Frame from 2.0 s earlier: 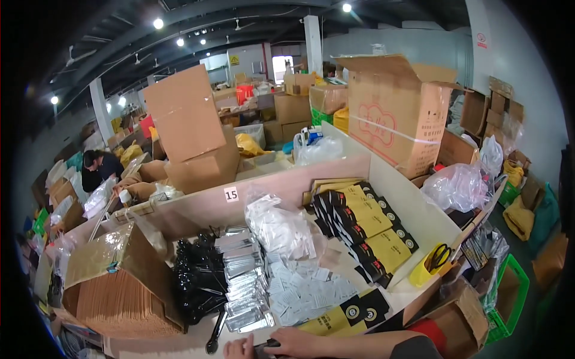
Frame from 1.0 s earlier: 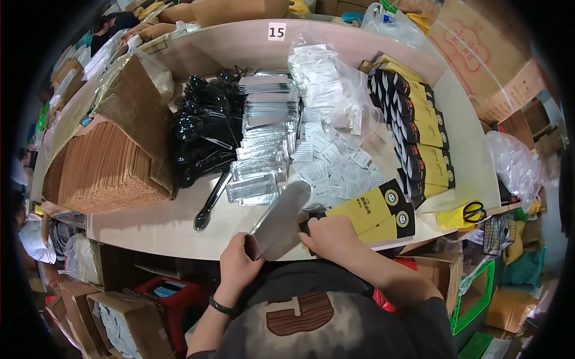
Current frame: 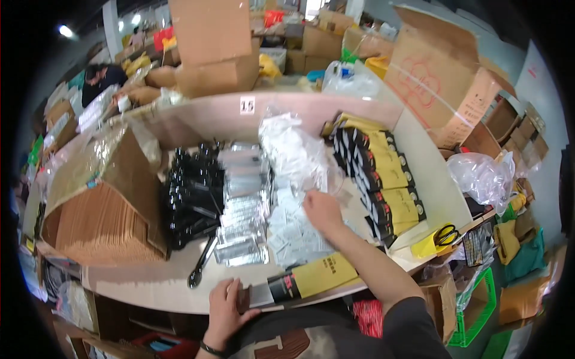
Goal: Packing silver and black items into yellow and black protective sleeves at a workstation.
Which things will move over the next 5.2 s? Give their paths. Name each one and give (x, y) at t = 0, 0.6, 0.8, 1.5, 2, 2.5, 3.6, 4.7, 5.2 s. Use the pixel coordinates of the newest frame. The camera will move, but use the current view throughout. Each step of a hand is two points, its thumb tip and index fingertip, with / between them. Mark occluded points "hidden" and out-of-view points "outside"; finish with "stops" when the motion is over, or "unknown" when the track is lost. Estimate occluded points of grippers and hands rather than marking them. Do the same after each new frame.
metal guide tray: (268, 293) (269, 290) (269, 291) (256, 293) (256, 293) (256, 293) (256, 293) (260, 288) (265, 284)
yellow and black sleeve: (319, 276) (319, 276) (319, 276) (319, 276) (319, 276) (319, 276) (319, 276) (323, 276) (342, 255)
black plastic spoon: (201, 264) (201, 264) (201, 264) (201, 264) (204, 256) (205, 266) (246, 294) (259, 291) hidden
wooden chopsticks: hidden hidden hidden hidden hidden hidden (125, 223) (255, 278) hidden
silver foil packet: (240, 249) (240, 249) (240, 249) (240, 249) (237, 239) (237, 246) (251, 289) hidden hidden
small white sachet: hidden hidden (279, 223) (274, 230) (246, 255) (241, 258) hidden hidden hidden
left hand: (256, 311)/(239, 281) (263, 301)/(246, 282) (264, 303)/(247, 284) (228, 280)/(217, 268) (200, 265)/(197, 259) (205, 285)/(203, 281) (126, 221)/(126, 224) (254, 287)/(241, 279) (241, 291)/(237, 283)
right hand: (304, 205)/(308, 208) (335, 206)/(339, 201) (287, 227)/(288, 222) (278, 231)/(279, 228) (253, 251)/(254, 249) (252, 255)/(249, 248) (273, 306)/(260, 294) (274, 299)/(271, 286) (280, 280)/(283, 274)

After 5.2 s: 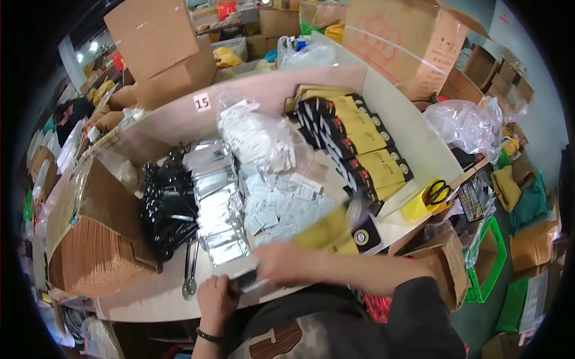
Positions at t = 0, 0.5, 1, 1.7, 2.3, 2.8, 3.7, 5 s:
metal guide tray: (252, 278) (320, 286) (252, 283) (250, 279) (253, 279) (248, 282) (241, 287) (241, 287)
yellow and black sleeve: (322, 233) (380, 184) stops
yellow and black sleeve: (340, 249) (329, 245) (331, 249) (308, 255) stops
silver foil packet: hidden hidden hidden hidden (228, 250) (228, 250) (203, 230) (242, 284)
left hand: (232, 290)/(225, 283) (288, 314)/(286, 293) (246, 310)/(231, 290) (241, 294)/(221, 270) (239, 289)/(222, 276) (239, 289)/(223, 277) (171, 265)/(162, 258) (112, 251)/(110, 250)
right hand: (264, 272)/(266, 265) (287, 285)/(280, 268) (282, 275)/(281, 270) (282, 201)/(284, 200) (261, 230)/(260, 228) (265, 228)/(263, 223) (205, 250)/(205, 241) (265, 292)/(248, 284)

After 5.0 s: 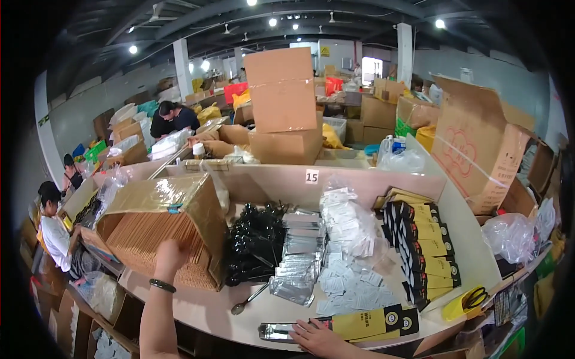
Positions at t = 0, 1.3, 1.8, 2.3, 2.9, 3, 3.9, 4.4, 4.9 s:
metal guide tray: (287, 333) (288, 330) (293, 330) (307, 323) (304, 331) (304, 339) (299, 331) stops
yellow and black sleeve: (361, 324) (352, 327) (363, 324) (430, 279) stops
yellow and black sleeve: hidden hidden (382, 331) (382, 331) (376, 322) (375, 323) (350, 321) stops
wooden chopsticks: (181, 244) (280, 322) hidden hidden hidden hidden hidden hidden hidden
left hand: (185, 247)/(183, 245) (275, 325)/(262, 318) (283, 334)/(281, 313) (298, 352)/(293, 338) (286, 351)/(282, 332) (280, 353)/(281, 334) (286, 335)/(280, 324) stops
right hand: (301, 346)/(290, 333) (308, 345)/(308, 331) (299, 342)/(292, 331) (364, 320)/(368, 307) (325, 331)/(334, 333) (322, 332)/(330, 332) (363, 267)/(365, 266) (387, 259)/(387, 256) (339, 297)/(338, 293)

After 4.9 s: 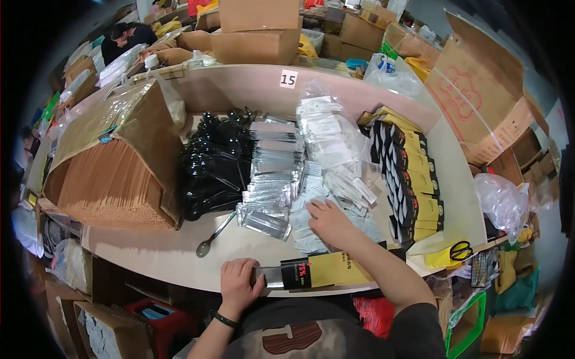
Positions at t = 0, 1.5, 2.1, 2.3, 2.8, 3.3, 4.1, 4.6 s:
metal guide tray: (279, 277) (258, 279) (258, 279) (258, 279) (258, 279) (258, 279) (334, 270) (279, 269)
yellow and black sleeve: (332, 269) (332, 269) (332, 269) (332, 269) (341, 265) (344, 272) (398, 245) (420, 231)
black plastic spoon: (214, 237) (267, 279) (253, 278) (253, 278) (253, 278) hidden hidden hidden
wooden chopsticks: hidden hidden (131, 174) (119, 184) (246, 267) hidden hidden hidden
left hand: (260, 276)/(255, 264) (251, 277)/(252, 273) (130, 182)/(130, 181) (113, 209)/(113, 200) (227, 271)/(221, 267) (287, 270)/(281, 253) (311, 296)/(313, 279) (260, 292)/(253, 270)
right hand: (316, 230)/(316, 224) (285, 285)/(275, 275) (291, 282)/(281, 272) (287, 286)/(276, 278) (275, 287)/(263, 276) (286, 281)/(281, 267) (323, 281)/(321, 267) (301, 270)/(313, 268)

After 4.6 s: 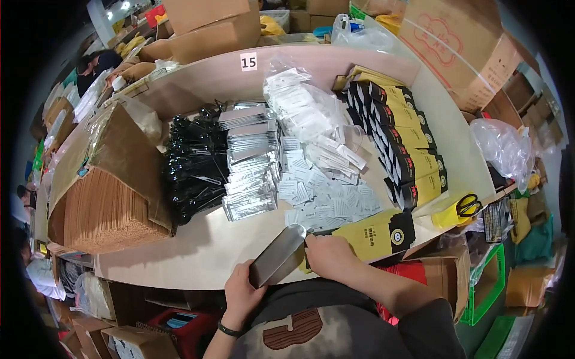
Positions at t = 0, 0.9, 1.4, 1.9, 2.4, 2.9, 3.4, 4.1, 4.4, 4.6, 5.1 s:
yellow and black sleeve: (361, 241) (339, 244) (339, 244) (339, 244) (339, 244) (339, 244) (339, 244) (339, 244) (353, 237) (351, 239) (342, 248)
black plastic spoon: hidden hidden hidden hidden (214, 217) (263, 264) (266, 265) (266, 265) (266, 265) (266, 265) (274, 258)
wooden chopsticks: hidden hidden hidden hidden hidden hidden (128, 201) (112, 213) (254, 259) (246, 259) (269, 249)
silver foil packet: hidden hidden (255, 206) (255, 201) (253, 234) (266, 259) (271, 260) (271, 260) (271, 260) (271, 260) hidden
small white sachet: hidden hidden (283, 191) (262, 211) (256, 236) hidden hidden hidden hidden hidden hidden
left hand: (265, 282)/(253, 261) (261, 270)/(246, 247) (260, 267)/(250, 253) (230, 236)/(225, 228) (214, 229)/(211, 223) (254, 268)/(252, 265) (133, 206)/(131, 208) (118, 228)/(117, 226) (216, 275)/(218, 272) (217, 270)/(218, 267) (264, 251)/(257, 250)
right hand: (302, 253)/(314, 248) (352, 162)/(353, 159) (290, 196)/(292, 195) (270, 206)/(269, 202) (260, 238)/(258, 229) (286, 270)/(271, 256) (289, 279)/(274, 265) (306, 274)/(294, 258) (306, 270)/(294, 259) (303, 269)/(291, 258) (290, 273)/(288, 258)

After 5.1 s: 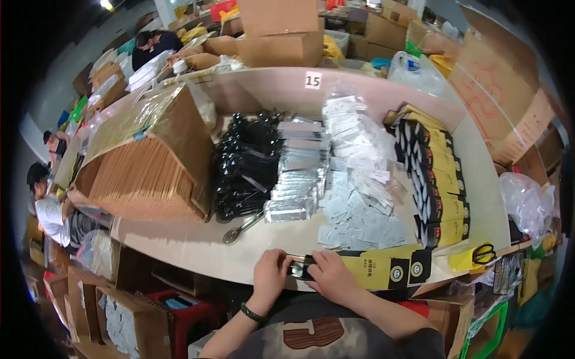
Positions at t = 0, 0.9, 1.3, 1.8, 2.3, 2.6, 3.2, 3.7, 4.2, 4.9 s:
metal guide tray: (300, 268) (352, 280) (301, 263) (305, 277) (279, 269) stops
yellow and black sleeve: (364, 272) (446, 233) stops
yellow and black sleeve: (395, 261) (385, 262) (377, 263) (373, 262) (367, 261) (366, 268) (355, 270) stops
silver foil packet: hidden hidden hidden hidden hidden hidden (285, 218) (284, 215) (292, 212) (275, 265)
small white sachet: hidden hidden hidden hidden hidden hidden (328, 207) (309, 217) (292, 225) (272, 263)
left hand: (290, 260)/(284, 258) (318, 305)/(320, 284) (283, 287)/(274, 270) (287, 293)/(291, 262) (329, 286)/(339, 245) (328, 290)/(336, 249) (242, 259)/(236, 242) (241, 240)/(241, 234) stops
right hand: (310, 285)/(312, 271) (347, 289)/(348, 267) (326, 272)/(339, 270) (318, 274)/(321, 273) (407, 254)/(413, 261) (379, 183)/(379, 183) (342, 215)/(340, 213) (297, 222)/(297, 218) (300, 223)/(302, 220) (287, 259)/(280, 252)

